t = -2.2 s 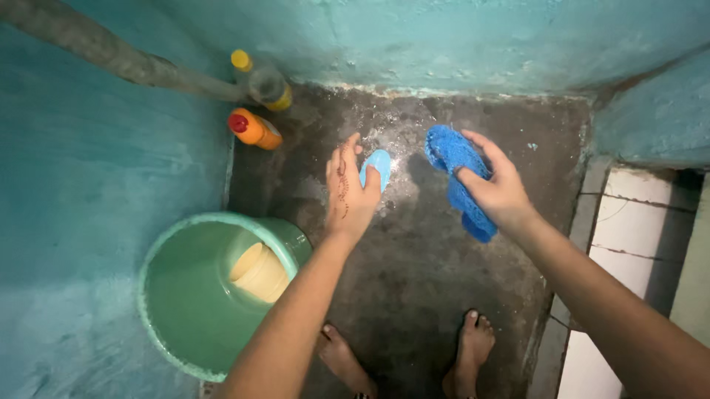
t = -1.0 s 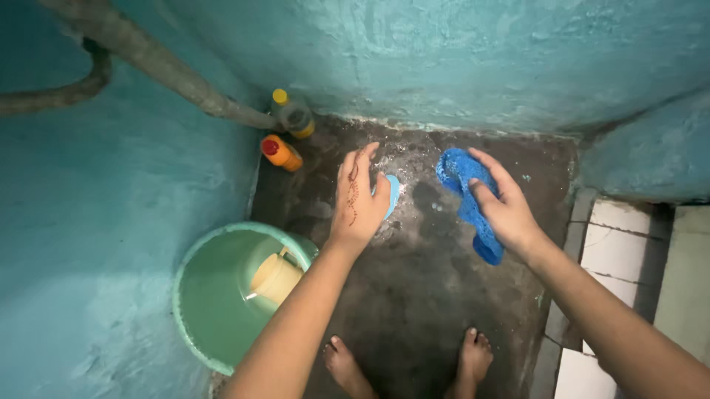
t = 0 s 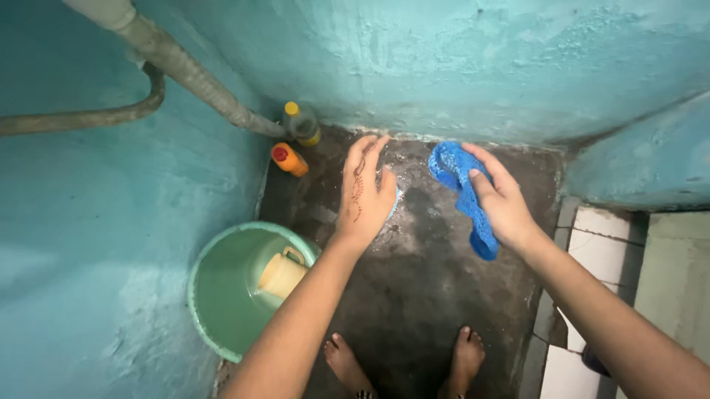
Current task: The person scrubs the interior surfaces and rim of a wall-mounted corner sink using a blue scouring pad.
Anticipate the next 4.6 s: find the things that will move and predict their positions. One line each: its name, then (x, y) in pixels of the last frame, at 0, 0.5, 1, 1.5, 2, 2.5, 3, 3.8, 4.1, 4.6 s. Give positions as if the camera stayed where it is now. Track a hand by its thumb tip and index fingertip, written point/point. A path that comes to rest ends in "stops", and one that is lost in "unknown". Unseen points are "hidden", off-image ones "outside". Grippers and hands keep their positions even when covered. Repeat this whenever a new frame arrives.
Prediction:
blue mesh scouring pad: (466, 193) (467, 189) (473, 174) (476, 180) (488, 187) (505, 199) (524, 176) (528, 124) (536, 112) (555, 95)
left hand: (387, 169)/(385, 137) (390, 173)/(390, 138) (398, 167)/(398, 129) (397, 168)/(396, 133) (385, 178)/(386, 141) (396, 178)/(402, 139) (414, 138)/(415, 92) (417, 71)/(415, 14) (411, 45)/outside (412, 4)/outside
right hand: (471, 172)/(462, 148) (480, 163)/(468, 139) (490, 143)/(474, 120) (495, 148)/(476, 125) (516, 151)/(493, 125) (535, 162)/(516, 126) (562, 134)/(539, 95) (564, 76)/(534, 49) (580, 49)/(544, 24) (608, 16)/outside

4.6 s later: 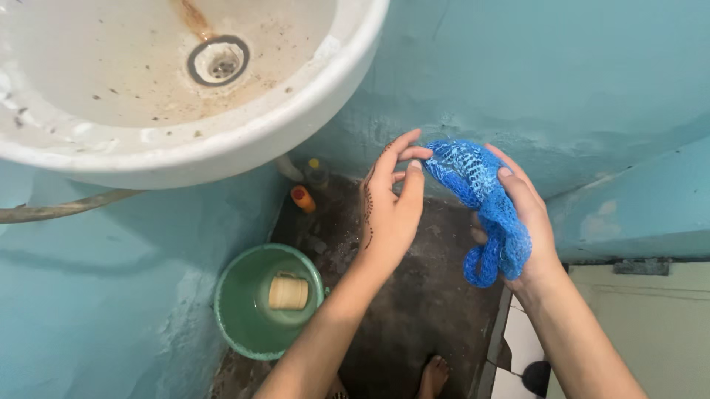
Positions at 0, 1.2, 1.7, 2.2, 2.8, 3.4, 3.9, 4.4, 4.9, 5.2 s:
blue mesh scouring pad: (486, 203) (510, 148) (544, 135) (589, 116) (646, 83) outside outside outside hidden hidden
left hand: (415, 164)/(418, 130) (407, 109)/(415, 58) (413, 95)/(423, 38) (430, 65)/(442, 2) (478, 10)/outside outside unknown
right hand: (505, 173)/(487, 150) (540, 102)/(513, 78) (584, 83)/(550, 57) (647, 50)/(592, 25) outside outside outside unknown

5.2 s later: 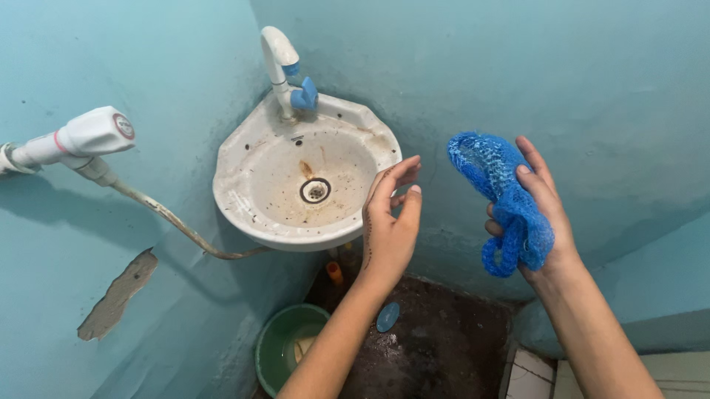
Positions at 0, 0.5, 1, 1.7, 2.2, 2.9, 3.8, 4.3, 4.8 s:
blue mesh scouring pad: (505, 197) (460, 192) (438, 188) (395, 190) (391, 199) (389, 198) (385, 194) (375, 194) (373, 190)
left hand: (414, 190)/(418, 160) (377, 191)/(381, 161) (361, 195)/(364, 168) (343, 204)/(347, 181) (342, 207)/(344, 181) (343, 194)/(342, 173) (350, 194)/(350, 173) (358, 196)/(354, 175) (358, 196)/(350, 178)
right hand: (522, 168)/(520, 141) (475, 166)/(469, 147) (455, 167)/(450, 148) (404, 183)/(413, 159) (397, 193)/(410, 170) (392, 194)/(409, 165) (389, 190)/(388, 163) (377, 200)/(376, 180) (368, 202)/(375, 185)

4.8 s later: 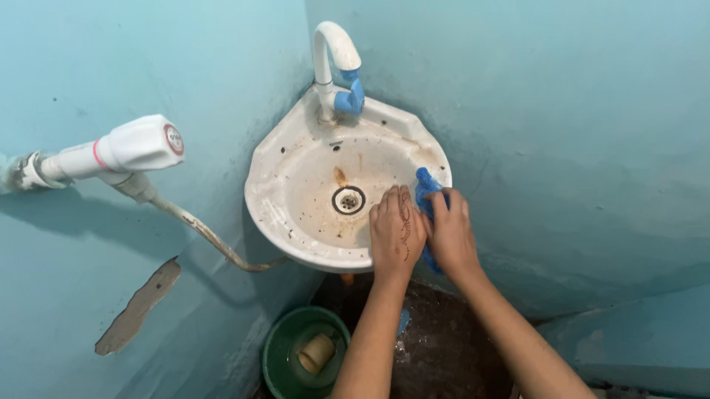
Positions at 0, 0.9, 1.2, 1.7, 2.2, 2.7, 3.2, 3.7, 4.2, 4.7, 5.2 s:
blue mesh scouring pad: (427, 202) (431, 205) (430, 218) (432, 209) (430, 216) (425, 219) (427, 206) (426, 217) (423, 221) (424, 209) (421, 226)
left hand: (412, 209)/(403, 186) (406, 213)/(398, 188) (410, 211)/(399, 188) (400, 217)/(398, 192) (403, 214)/(399, 191) (405, 213)/(401, 194) (406, 215)/(402, 196) (407, 209)/(403, 199) (408, 213)/(405, 204) (408, 208)/(397, 196) (407, 210)/(403, 199)

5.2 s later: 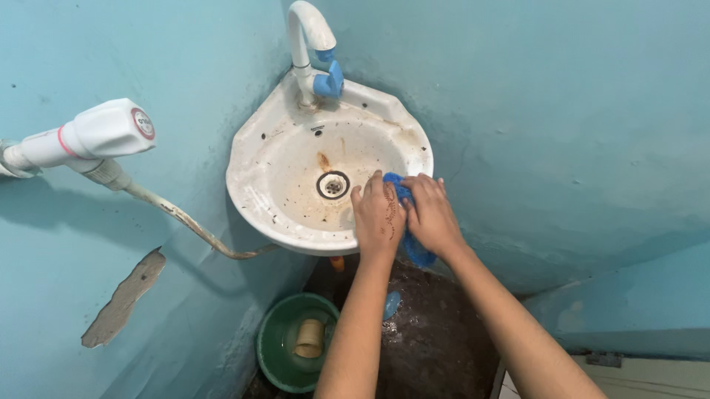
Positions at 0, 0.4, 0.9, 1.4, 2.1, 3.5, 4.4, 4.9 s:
blue mesh scouring pad: (406, 208) (412, 224) (414, 197) (413, 202) (414, 200) (412, 201) (420, 188) (413, 205)
left hand: (392, 193)/(388, 182) (393, 195)/(389, 173) (391, 198)/(390, 178) (393, 193)/(390, 177) (395, 197)/(390, 178) (396, 190)/(393, 184) (380, 205)/(366, 190) (374, 210)/(367, 194)
right hand: (406, 200)/(404, 182) (404, 210)/(399, 194) (413, 187)/(408, 174) (410, 191)/(406, 179) (415, 188)/(411, 175) (415, 189)/(414, 176) (419, 180)/(420, 168) (413, 198)/(413, 181)

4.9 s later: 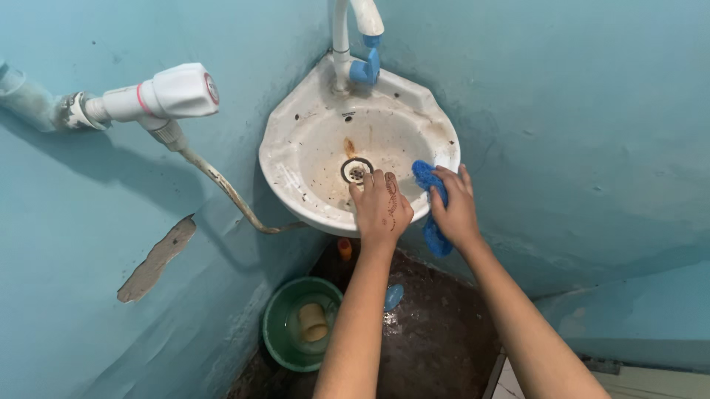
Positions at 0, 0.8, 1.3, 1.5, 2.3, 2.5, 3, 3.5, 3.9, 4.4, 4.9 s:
blue mesh scouring pad: (433, 196) (428, 197) (436, 177) (437, 175) (421, 201) (429, 195) (439, 183) (427, 198) (417, 210) (418, 213) (405, 223)
left hand: (395, 197)/(388, 182) (394, 195)/(393, 182) (394, 196)/(392, 186) (394, 194)/(392, 186) (393, 199)/(389, 186) (392, 197)/(391, 185) (389, 195)/(390, 180) (389, 195)/(388, 181) (390, 190)/(386, 166) (369, 195)/(368, 172) (367, 197)/(365, 176)
right hand: (434, 189)/(434, 173) (431, 188)/(434, 171) (439, 173)/(446, 158) (438, 174)/(445, 159) (426, 188)/(429, 174) (436, 184)/(427, 164) (442, 165)/(434, 156) (430, 183)/(422, 174) (419, 194)/(412, 186) (418, 197)/(410, 187) (405, 206)/(397, 195)

